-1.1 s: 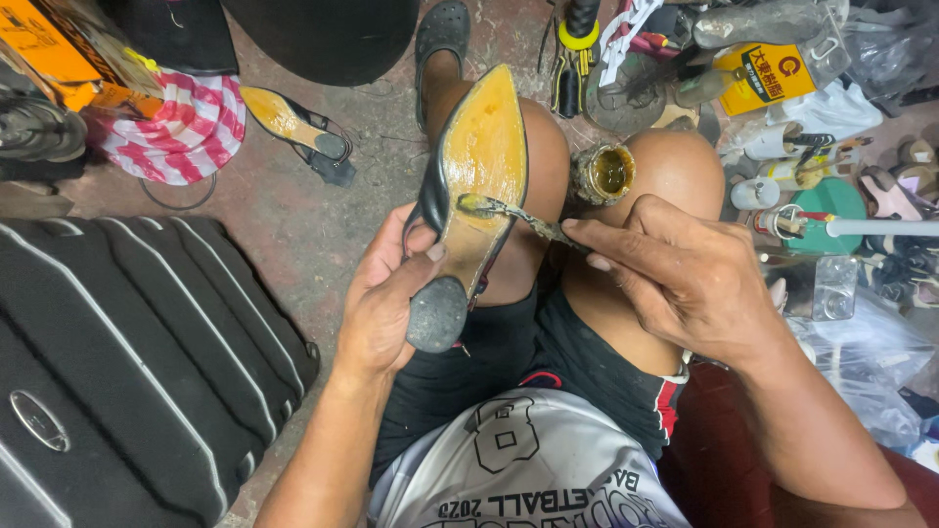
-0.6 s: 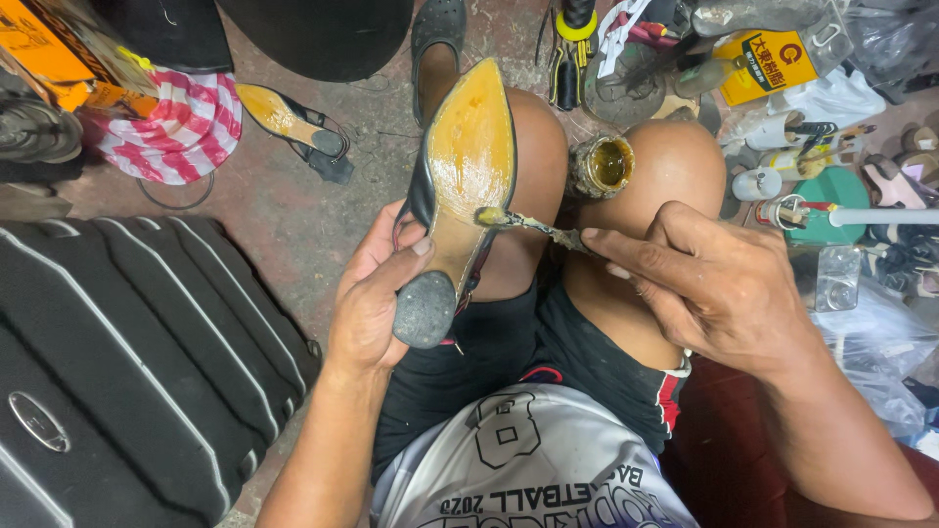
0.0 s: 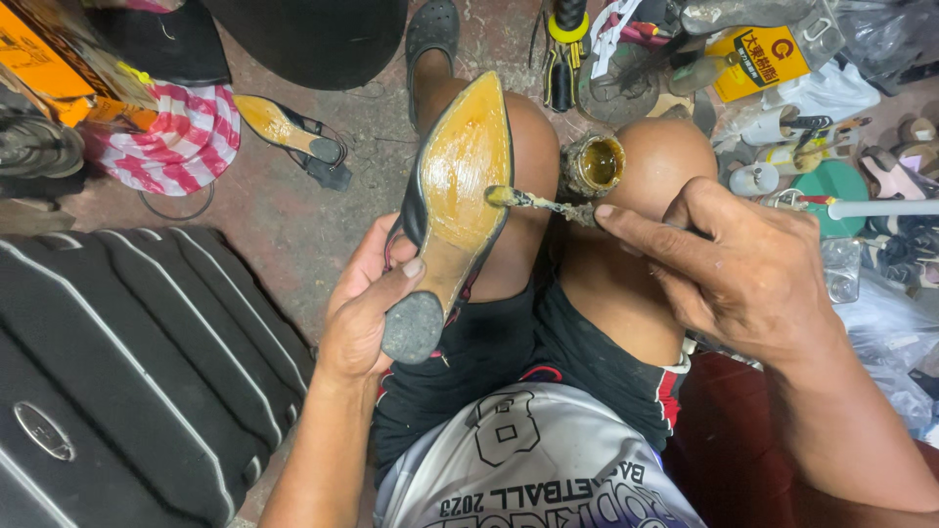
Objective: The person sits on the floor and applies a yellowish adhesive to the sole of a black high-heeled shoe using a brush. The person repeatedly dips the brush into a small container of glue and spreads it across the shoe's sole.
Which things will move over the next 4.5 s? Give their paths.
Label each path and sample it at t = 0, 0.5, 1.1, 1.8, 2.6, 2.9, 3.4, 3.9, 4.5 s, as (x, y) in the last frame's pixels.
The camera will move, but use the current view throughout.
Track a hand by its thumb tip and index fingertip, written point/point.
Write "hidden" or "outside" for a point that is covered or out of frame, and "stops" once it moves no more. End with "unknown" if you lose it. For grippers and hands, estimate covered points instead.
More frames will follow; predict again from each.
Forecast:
black high-heeled shoe with yellow sole: (452, 214) (458, 243) (419, 260) (453, 237) (468, 238) (466, 236) (460, 223) (441, 218) (422, 220)
glue-crusted brush: (569, 211) (585, 161) (614, 182) (730, 210) (609, 180) (540, 257) (535, 240) (559, 258) (560, 255)
left hand: (418, 266)/(429, 216) (414, 296)/(428, 243) (379, 316)/(393, 264) (411, 291)/(426, 242) (423, 296)/(438, 245) (424, 291)/(439, 241) (424, 277)/(435, 225) (407, 268)/(416, 214) (388, 272)/(400, 221)
right hand: (654, 257)/(607, 212) (668, 212)/(636, 164) (632, 200)/(660, 193) (783, 244)/(763, 196) (661, 225)/(652, 181) (633, 272)/(594, 235) (604, 272)/(570, 232) (632, 297)/(593, 256) (640, 287)/(603, 247)

